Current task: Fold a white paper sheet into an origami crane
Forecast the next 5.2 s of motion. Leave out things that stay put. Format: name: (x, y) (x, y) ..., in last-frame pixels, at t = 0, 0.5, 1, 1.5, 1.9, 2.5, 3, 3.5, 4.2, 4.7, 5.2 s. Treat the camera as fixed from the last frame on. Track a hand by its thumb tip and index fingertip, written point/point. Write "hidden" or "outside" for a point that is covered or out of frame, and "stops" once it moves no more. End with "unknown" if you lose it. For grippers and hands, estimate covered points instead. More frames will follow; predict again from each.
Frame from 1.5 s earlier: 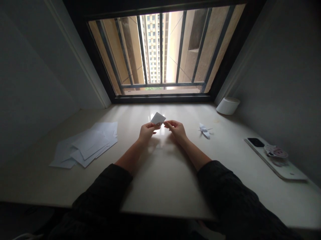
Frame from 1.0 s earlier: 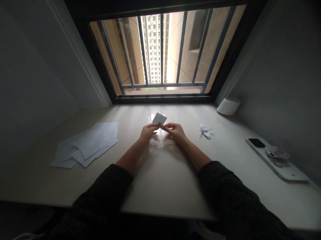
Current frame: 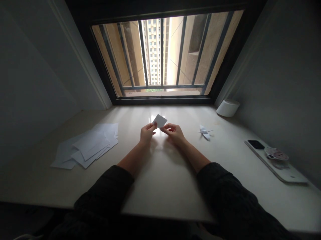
small folded white paper square: (160, 121) (160, 122) (160, 121) (163, 128) (162, 130) (159, 124) (159, 126) (161, 125) (160, 125) (160, 122) (159, 122)
left hand: (157, 122)/(158, 127) (155, 121)/(156, 126) (160, 125)/(161, 129) (163, 130)/(160, 136) (162, 131)/(160, 134) (159, 124)/(156, 117) (159, 125)/(159, 121) (161, 127)/(160, 122) (160, 124)/(160, 123) stops
right hand: (161, 129)/(162, 130) (161, 129)/(162, 131) (162, 129)/(162, 130) (166, 126)/(170, 124) (164, 129)/(163, 126) (164, 127)/(163, 122) stops

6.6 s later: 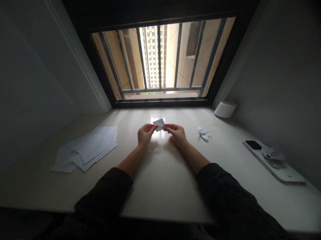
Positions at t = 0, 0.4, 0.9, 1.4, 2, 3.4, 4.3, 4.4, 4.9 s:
small folded white paper square: (159, 124) (158, 125) (159, 126) (159, 126) (158, 126) (161, 125) (156, 127) (159, 130) (158, 134)
left hand: (158, 126)/(156, 127) (157, 126)/(155, 128) (158, 127)/(156, 129) (158, 127)/(152, 128) (162, 130)/(153, 125) (161, 128)/(158, 124) (152, 125)/(153, 121) (155, 128)/(158, 122) (157, 128)/(157, 123)
right hand: (164, 128)/(164, 125) (164, 128)/(164, 126) (165, 129)/(164, 126) (165, 129)/(165, 126) (164, 129)/(164, 126) (163, 130)/(165, 123) (165, 127)/(164, 122) (164, 127)/(165, 122) (162, 133)/(159, 130)

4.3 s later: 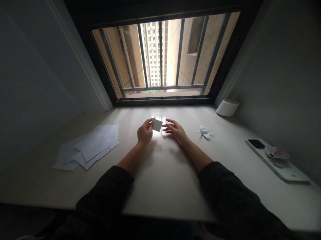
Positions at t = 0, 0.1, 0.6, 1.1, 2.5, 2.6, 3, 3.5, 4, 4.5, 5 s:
small folded white paper square: (157, 125) (160, 129) (160, 132) (162, 125) (166, 126) (165, 126) (165, 125) (164, 124) stops
left hand: (153, 124)/(154, 119) (156, 126)/(159, 121) (158, 126)/(158, 121) (158, 125)/(159, 121) (163, 127)/(163, 124) (163, 127)/(162, 123) (163, 127)/(162, 123) (160, 125)/(159, 122) stops
right hand: (166, 125)/(166, 120) (165, 126)/(166, 121) (163, 131)/(160, 128) (166, 129)/(164, 121) (167, 124)/(166, 126) (166, 124)/(166, 125) (167, 124)/(166, 125) (165, 125)/(165, 125) stops

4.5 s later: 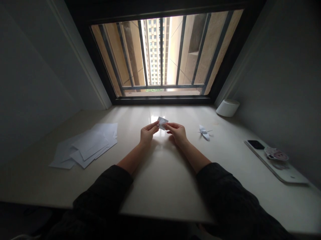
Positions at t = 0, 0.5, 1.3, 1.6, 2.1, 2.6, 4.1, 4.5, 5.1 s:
left hand: (159, 125)/(158, 121) (159, 125)/(157, 122) (160, 126)/(157, 122) (160, 125)/(158, 121) (160, 125)/(158, 120) (159, 125)/(155, 118) (161, 125)/(162, 127) (160, 125)/(161, 126) (163, 128)/(161, 131)

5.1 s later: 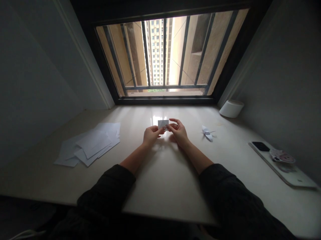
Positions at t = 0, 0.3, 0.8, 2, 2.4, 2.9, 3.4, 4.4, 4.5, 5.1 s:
left hand: (165, 127)/(164, 130) (167, 129)/(165, 132) (166, 127)/(166, 130) (163, 126)/(162, 122) (162, 125)/(160, 120) (161, 124)/(159, 120) (162, 124)/(160, 120) (164, 125)/(161, 120) (163, 125)/(161, 120) (161, 123)/(158, 119)
right hand: (167, 125)/(170, 120) (166, 127)/(165, 125) (167, 125)/(166, 127) (165, 127)/(166, 123) (167, 124)/(167, 124) (167, 123)/(166, 123) (168, 123)/(168, 122) (166, 125)/(173, 124) (166, 125)/(174, 124) (166, 125)/(173, 127)

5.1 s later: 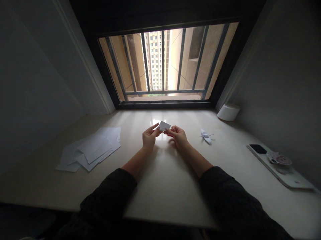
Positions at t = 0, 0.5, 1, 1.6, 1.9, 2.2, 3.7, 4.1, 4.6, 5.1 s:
left hand: (161, 127)/(159, 124) (165, 131)/(164, 131) (164, 130)/(165, 133) (165, 130)/(164, 132) (164, 130)/(163, 132) (161, 128)/(161, 130) (162, 128)/(162, 128) (161, 128)/(160, 128) stops
right hand: (166, 129)/(173, 131) (167, 130)/(173, 130) (169, 128)/(175, 130) (170, 128)/(169, 127) (165, 131)/(166, 127) (162, 135)/(162, 130) (166, 130)/(166, 128) stops

